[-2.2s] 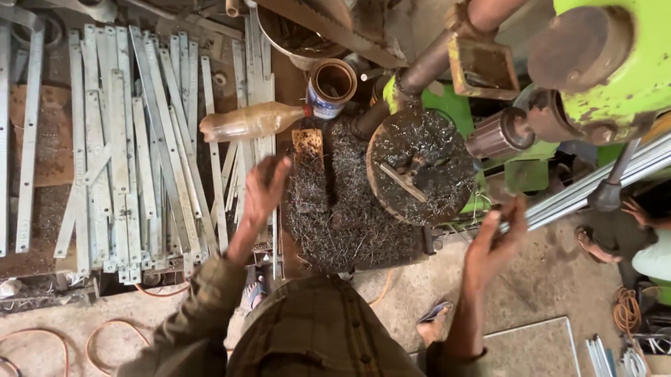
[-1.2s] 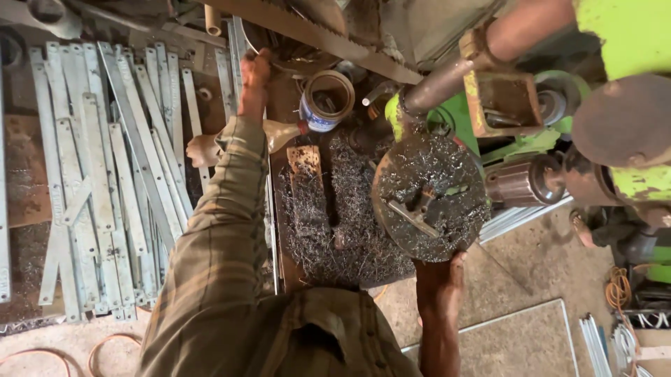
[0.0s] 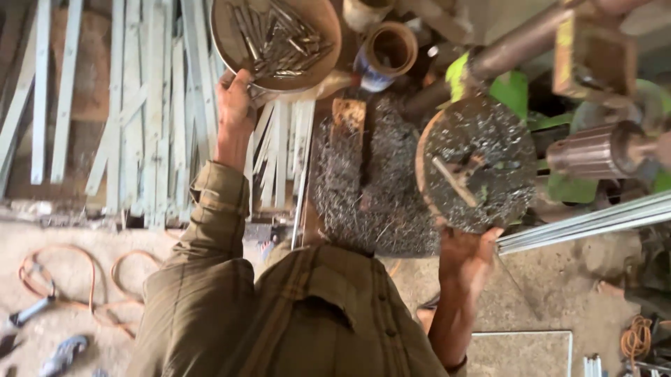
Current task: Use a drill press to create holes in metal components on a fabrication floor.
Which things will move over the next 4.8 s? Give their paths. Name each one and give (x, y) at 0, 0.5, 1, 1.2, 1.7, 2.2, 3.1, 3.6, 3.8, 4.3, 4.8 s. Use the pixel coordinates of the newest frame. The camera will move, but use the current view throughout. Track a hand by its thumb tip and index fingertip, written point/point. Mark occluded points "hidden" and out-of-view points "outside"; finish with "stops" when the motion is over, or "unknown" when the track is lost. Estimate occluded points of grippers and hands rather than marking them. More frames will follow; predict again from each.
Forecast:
round metal bowl of drill bits: (276, 37) (266, 155) (252, 213) (247, 222) (252, 221) (256, 223) (238, 203) (253, 208) (260, 206) (318, 225) (299, 209)
flat metal file: hidden (445, 230) (445, 230) (445, 230) (445, 230) (445, 230) (445, 230) (445, 230) (445, 230) (456, 216) (480, 228)
left hand: (247, 71)/(250, 62) (233, 182)/(239, 172) (234, 233)/(240, 218) (233, 240)/(240, 226) (238, 247)/(245, 227) (238, 248)/(243, 237) (212, 230)/(209, 222) (183, 223)/(183, 194) (198, 221)/(197, 188) (224, 251)/(229, 210) (216, 241)/(211, 201)
right hand: (500, 230)/(486, 203) (415, 245)/(387, 226) (301, 227)/(303, 215) (305, 233)/(304, 222) (285, 235)/(277, 222) (311, 176)/(316, 158) (342, 263)/(340, 258) (387, 258)/(389, 251) (403, 253)/(406, 248) (435, 217)/(453, 212) (453, 228)/(448, 227)

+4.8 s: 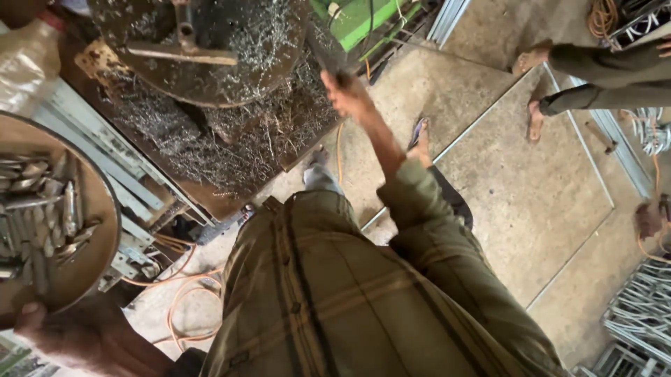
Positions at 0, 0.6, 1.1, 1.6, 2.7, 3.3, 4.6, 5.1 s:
round metal bowl of drill bits: (34, 218) (60, 187) (33, 200) (32, 176) (14, 199) (145, 164) (72, 201) (26, 289)
flat metal file: (326, 57) (423, 117) (433, 154) (495, 171) (537, 132) hidden hidden hidden
left hand: (40, 308)/(5, 279) (82, 234)/(60, 196) (60, 282)/(31, 242) (49, 264)/(24, 221) (60, 276)/(23, 240) (143, 240)/(137, 230) (86, 276)/(88, 258) (76, 344)/(64, 339)
right hand: (323, 80)/(327, 83) (396, 151)/(390, 161) (433, 159)/(432, 167) (473, 182)/(471, 186) (459, 138)/(453, 124) (156, 174)/(135, 159) (106, 181)/(93, 175) (214, 208)/(216, 198)

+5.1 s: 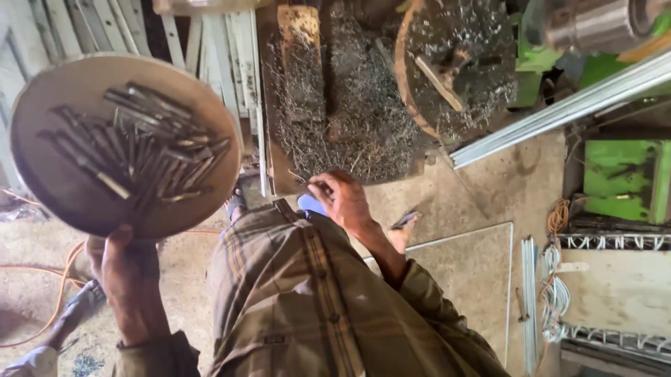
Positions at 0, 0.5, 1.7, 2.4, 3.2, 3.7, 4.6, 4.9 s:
round metal bowl of drill bits: (126, 147) (116, 140) (138, 167) (201, 122) (303, 134) (295, 122) (315, 122) (321, 138)
left hand: (129, 229)/(122, 217) (125, 226)/(114, 196) (133, 246)/(114, 216) (178, 216)/(162, 173) (296, 203)/(277, 159) (304, 196)/(274, 153) (282, 177)/(283, 162) (277, 176)/(282, 164)
right hand: (311, 187)/(315, 180) (291, 113)/(332, 72) (399, 145)/(404, 142) (387, 166)/(390, 162) (430, 149)/(435, 143) (432, 89)/(433, 85) (426, 150)/(430, 138) (391, 169)/(396, 152)

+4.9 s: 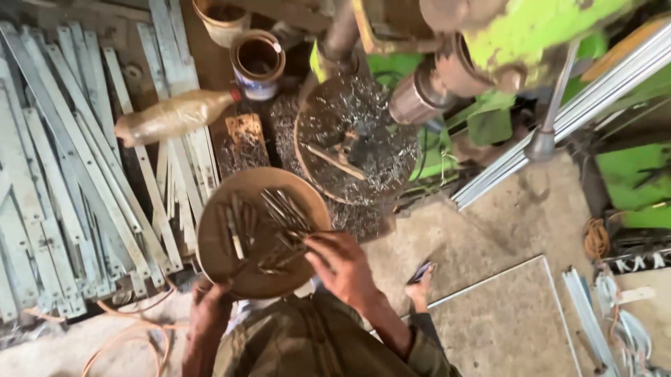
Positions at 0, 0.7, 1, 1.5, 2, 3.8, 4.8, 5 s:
round metal bowl of drill bits: (264, 232) (260, 225) (250, 231) (257, 247) (216, 257) (152, 295) (129, 62) (129, 40)
steel drill bit: hidden hidden (262, 207) (274, 218) (254, 226) hidden hidden hidden
left hand: (226, 280)/(231, 267) (225, 272)/(229, 263) (221, 276)/(227, 266) (227, 288)/(233, 276) (190, 305)/(196, 290) (135, 358)/(135, 346) (116, 103)/(126, 99) (119, 77)/(131, 74)
right hand: (310, 252)/(311, 236) (268, 232)/(266, 226) (267, 219)/(273, 209) (273, 227)/(273, 220) (252, 231)/(254, 224) (230, 103)/(231, 108) (303, 285)/(306, 275) (319, 297)/(321, 285)

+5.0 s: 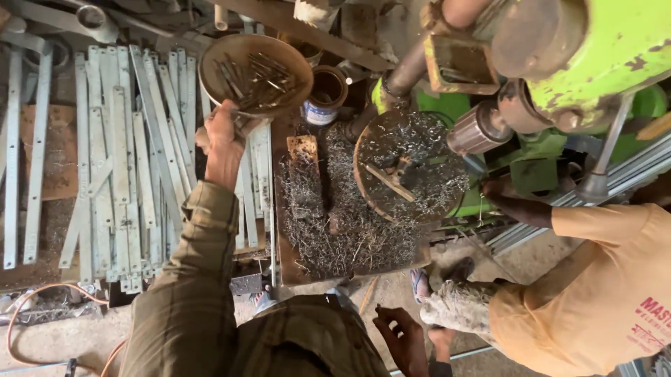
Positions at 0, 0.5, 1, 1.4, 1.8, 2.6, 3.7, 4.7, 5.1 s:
round metal bowl of drill bits: (256, 75) (273, 22) (282, 42) (292, 49) (310, 49) stops
steel drill bit: hidden hidden hidden (457, 219) (459, 224) (464, 186) (467, 188) hidden hidden
drill press chuck: (478, 129) (478, 129) (478, 129) (478, 129) (478, 129) (520, 168) (530, 188) (509, 174) (514, 179)
left hand: (232, 103)/(240, 101) (262, 55)/(271, 53) (251, 39)/(263, 49) (258, 49)/(269, 58) (242, 65)/(241, 60) (532, 192)/(533, 115) (539, 204)/(544, 162) (533, 203)/(535, 131) (534, 206)/(547, 150)
right hand: (378, 322)/(380, 311) (389, 328)/(386, 318) (409, 335)/(407, 320) (454, 237)/(448, 224) (454, 239)/(449, 224) (463, 199)/(461, 185) (468, 199)/(463, 185) (469, 187)/(459, 181) (474, 190)/(465, 180)

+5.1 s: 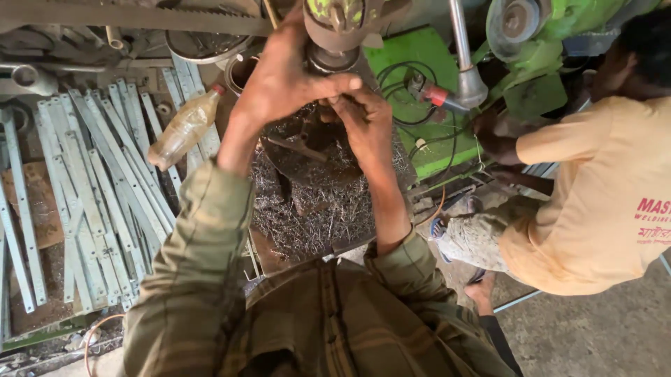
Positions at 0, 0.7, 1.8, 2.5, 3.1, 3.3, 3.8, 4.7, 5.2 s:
drill press chuck: (332, 63) (336, 55) (336, 51) (330, 47) (336, 48) (341, 39) (339, 46) stops
left hand: (359, 84)/(344, 17) (370, 71)/(333, 25) (364, 77)/(334, 15) (356, 76)/(356, 6) (365, 71)/(353, 6) (377, 66)/(333, 4) (379, 90)/(310, 25) (379, 52)/(342, 4) (365, 57)/outside
right hand: (335, 95)/(329, 89) (340, 94)/(335, 93) (338, 94)/(337, 84) (334, 89)/(332, 81) (337, 87)/(332, 79) (338, 90)/(333, 84) (336, 90)/(339, 86) (337, 85)/(333, 83) (360, 94)/(350, 84)

